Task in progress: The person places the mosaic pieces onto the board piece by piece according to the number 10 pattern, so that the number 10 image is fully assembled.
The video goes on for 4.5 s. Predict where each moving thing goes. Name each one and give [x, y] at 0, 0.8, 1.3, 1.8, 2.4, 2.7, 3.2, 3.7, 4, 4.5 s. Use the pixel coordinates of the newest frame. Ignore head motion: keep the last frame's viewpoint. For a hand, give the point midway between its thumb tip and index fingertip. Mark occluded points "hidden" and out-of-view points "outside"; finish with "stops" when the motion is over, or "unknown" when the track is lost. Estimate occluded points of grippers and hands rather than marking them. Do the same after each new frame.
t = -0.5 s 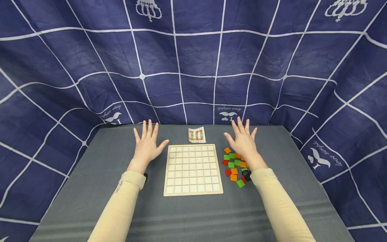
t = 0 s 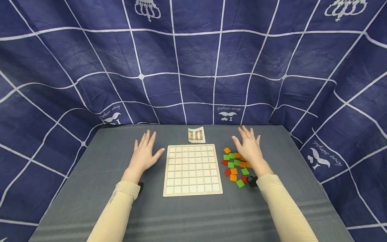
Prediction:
orange square tile: hidden hidden [255, 161] [256, 161] [219, 152] [186, 154] [173, 155] stops
left hand: [156, 141] [159, 173] [164, 182] [167, 182] unknown
right hand: [235, 133] [253, 156] [254, 162] [256, 164] [217, 154] [185, 155] [170, 155] [170, 155] [170, 156] [179, 151]

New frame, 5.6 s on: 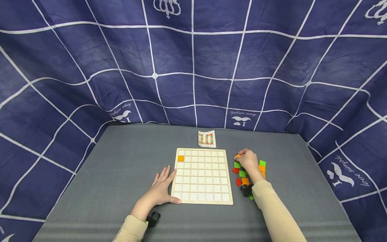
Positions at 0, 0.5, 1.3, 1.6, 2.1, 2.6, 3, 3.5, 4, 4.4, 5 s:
orange square tile: [238, 157] [219, 151] [189, 157] stops
green square tile: [262, 163] [262, 163] [262, 163] [262, 163] [262, 163] [262, 163] [262, 163] [263, 162] [261, 162] [240, 154] [196, 161]
right hand: [236, 159] [217, 152] [186, 157] [185, 158] [188, 156] [223, 145] [258, 155] [263, 164] [261, 165] [240, 154] [195, 161]

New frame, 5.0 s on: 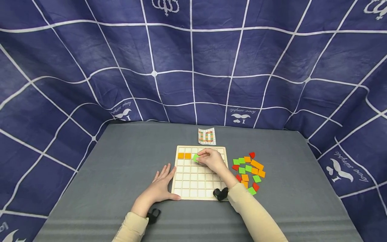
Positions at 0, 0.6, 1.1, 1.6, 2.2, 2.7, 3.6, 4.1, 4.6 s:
green square tile: [196, 158] [187, 161] stops
orange square tile: [260, 167] [260, 167] [260, 167] [260, 167] [260, 166] [260, 165] [237, 159] [204, 159] [188, 166]
right hand: [195, 159] [185, 162] [186, 164] [205, 155] [248, 157] [259, 167] [235, 160] [201, 162] [186, 167]

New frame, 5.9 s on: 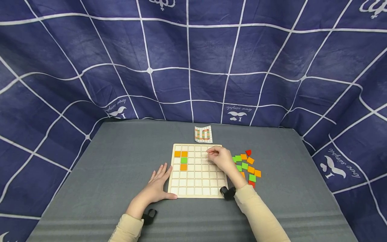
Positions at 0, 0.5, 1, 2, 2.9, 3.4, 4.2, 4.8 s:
orange square tile: [250, 160] [251, 160] [251, 160] [229, 155] [185, 172] stops
right hand: [205, 156] [242, 155] [250, 162] [228, 155] [183, 172] [181, 174] [194, 165] [239, 159]

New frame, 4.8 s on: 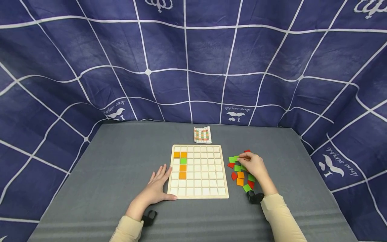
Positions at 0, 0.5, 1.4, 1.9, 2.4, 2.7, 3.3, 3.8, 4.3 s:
green square tile: [243, 167] [244, 167] [221, 162] [190, 176] [182, 182] stops
right hand: [238, 159] [242, 169] [219, 164] [187, 177] [179, 184] [180, 184] [198, 168] [233, 166] [236, 172]

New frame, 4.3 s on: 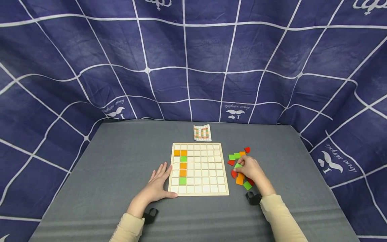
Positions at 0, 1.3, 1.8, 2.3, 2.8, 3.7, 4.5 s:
green square tile: [238, 166] [189, 171] [175, 179] stops
right hand: [236, 169] [186, 171] [171, 179] [171, 181] [172, 182] [223, 163] [257, 172]

